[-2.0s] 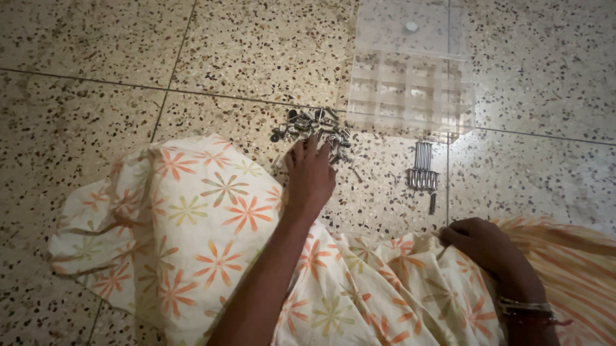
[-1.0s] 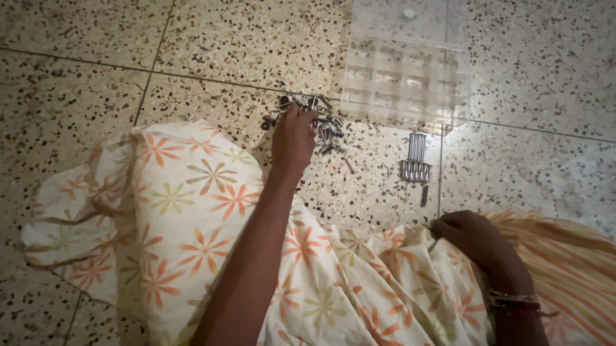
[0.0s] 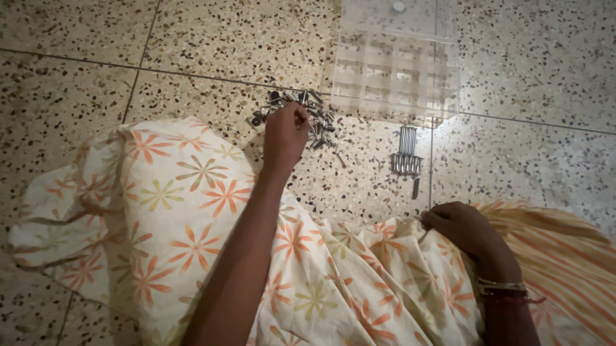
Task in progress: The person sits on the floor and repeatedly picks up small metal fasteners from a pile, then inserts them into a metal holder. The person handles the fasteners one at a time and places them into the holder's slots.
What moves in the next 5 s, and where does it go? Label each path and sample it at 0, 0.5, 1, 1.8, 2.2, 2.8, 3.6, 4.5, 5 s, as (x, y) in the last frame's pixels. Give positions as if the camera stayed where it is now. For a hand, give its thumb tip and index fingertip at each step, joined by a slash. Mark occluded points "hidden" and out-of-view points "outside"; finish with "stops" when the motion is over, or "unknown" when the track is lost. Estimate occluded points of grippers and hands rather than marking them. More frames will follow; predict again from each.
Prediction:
dark metal nail: hidden (396, 187) (415, 183) (415, 188) (416, 188) stops
left hand: (311, 122)/(304, 118) (394, 185)/(396, 182) (410, 188)/(413, 180) (415, 200)/(415, 180) (416, 198)/(418, 179) (416, 200)/(419, 179) (419, 203)/(418, 183) stops
right hand: (426, 218)/(431, 224) (428, 218)/(430, 223) (428, 219)/(432, 225) (434, 210)/(433, 189) (434, 209)/(433, 190) (432, 214)/(426, 187) (433, 215)/(428, 195) stops

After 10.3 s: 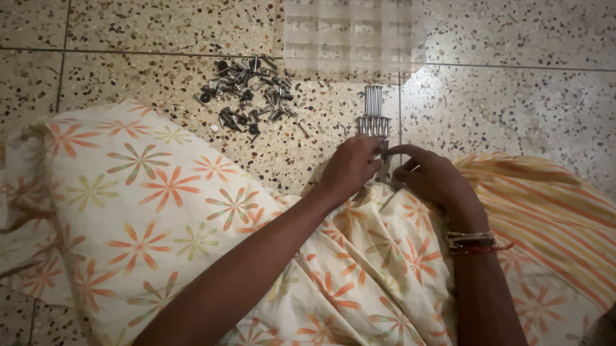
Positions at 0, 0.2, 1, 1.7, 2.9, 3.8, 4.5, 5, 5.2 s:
dark metal nail: hidden hidden hidden hidden (214, 97) (236, 105) (262, 115) (281, 124) (352, 149)
left hand: (380, 162)/(380, 149) (379, 163)/(380, 151) (209, 107)/(209, 97) (230, 88)/(229, 73) (213, 103)/(220, 84) (237, 111)/(242, 102) (246, 113)/(243, 114) (294, 122)/(293, 117) (363, 148)/(361, 147)
right hand: (397, 174)/(391, 156) (397, 174)/(391, 156) (406, 166)/(406, 158) stops

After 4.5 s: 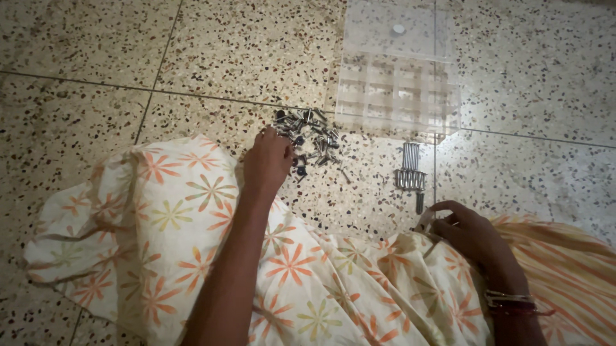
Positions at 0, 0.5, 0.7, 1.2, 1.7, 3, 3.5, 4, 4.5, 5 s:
dark metal nail: (305, 158) (322, 167) (385, 197) (407, 199) (414, 204) (414, 205) (415, 206) (417, 205) stops
left hand: (289, 154)/(287, 155) (335, 168)/(334, 163) (398, 198)/(395, 197) (416, 205)/(407, 206) (430, 215)/(415, 201) (417, 219)/(418, 204) (417, 217)/(418, 203) (416, 218)/(414, 209) (440, 199)/(438, 208) (285, 165)/(283, 156)
right hand: (437, 223)/(433, 213) (437, 226)/(433, 214) (436, 223)/(434, 214) (435, 223)/(435, 213) (435, 221)/(433, 212) (434, 224)/(434, 202) (434, 224)/(434, 204) (434, 227)/(429, 203) (426, 227)/(419, 217) (456, 204)/(446, 197)

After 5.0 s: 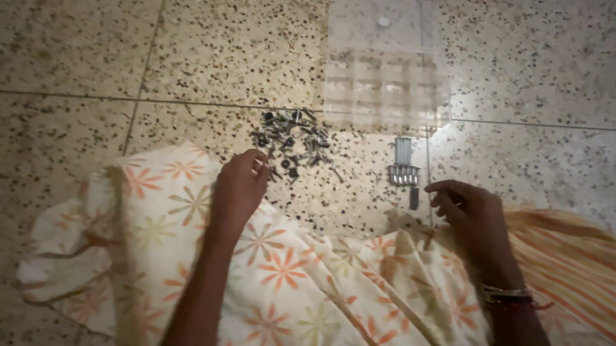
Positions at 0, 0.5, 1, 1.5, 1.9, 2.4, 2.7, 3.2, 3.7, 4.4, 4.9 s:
left hand: (267, 167)/(265, 158) (264, 173)/(270, 163) (255, 169)/(262, 144) (259, 163)/(260, 132) (264, 154)/(271, 128) (264, 138)/(267, 120) (262, 125)/(262, 114) (291, 143)/(292, 127) (298, 146)/(307, 124) (298, 117)/(299, 113) (360, 170)/(368, 166)
right hand: (440, 196)/(430, 189) (431, 202)/(423, 198) (429, 205)/(424, 202) (430, 209)/(424, 205) (428, 208)/(423, 203) (430, 208)/(425, 203) (430, 208)/(425, 202) (429, 208)/(425, 203) (429, 212)/(424, 204) (430, 209)/(424, 202) (449, 201)/(446, 202)

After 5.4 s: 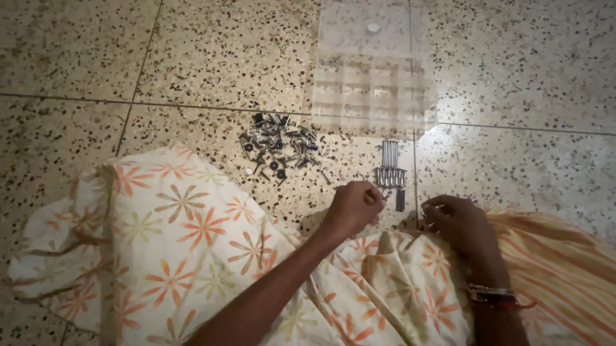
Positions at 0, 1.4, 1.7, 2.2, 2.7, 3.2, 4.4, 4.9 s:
dark metal nail: (371, 196) (392, 196) (393, 196) (396, 200) stops
left hand: (381, 205)/(379, 203) (398, 199)/(394, 205) (393, 198)/(393, 203) (395, 202)/(396, 198) (399, 213)/(393, 201) (403, 212)/(402, 194) (402, 214)/(397, 193) (401, 215)/(395, 196)
right hand: (427, 208)/(428, 211) (421, 210)/(420, 210) (421, 211)/(420, 205) (419, 218)/(411, 199) stops

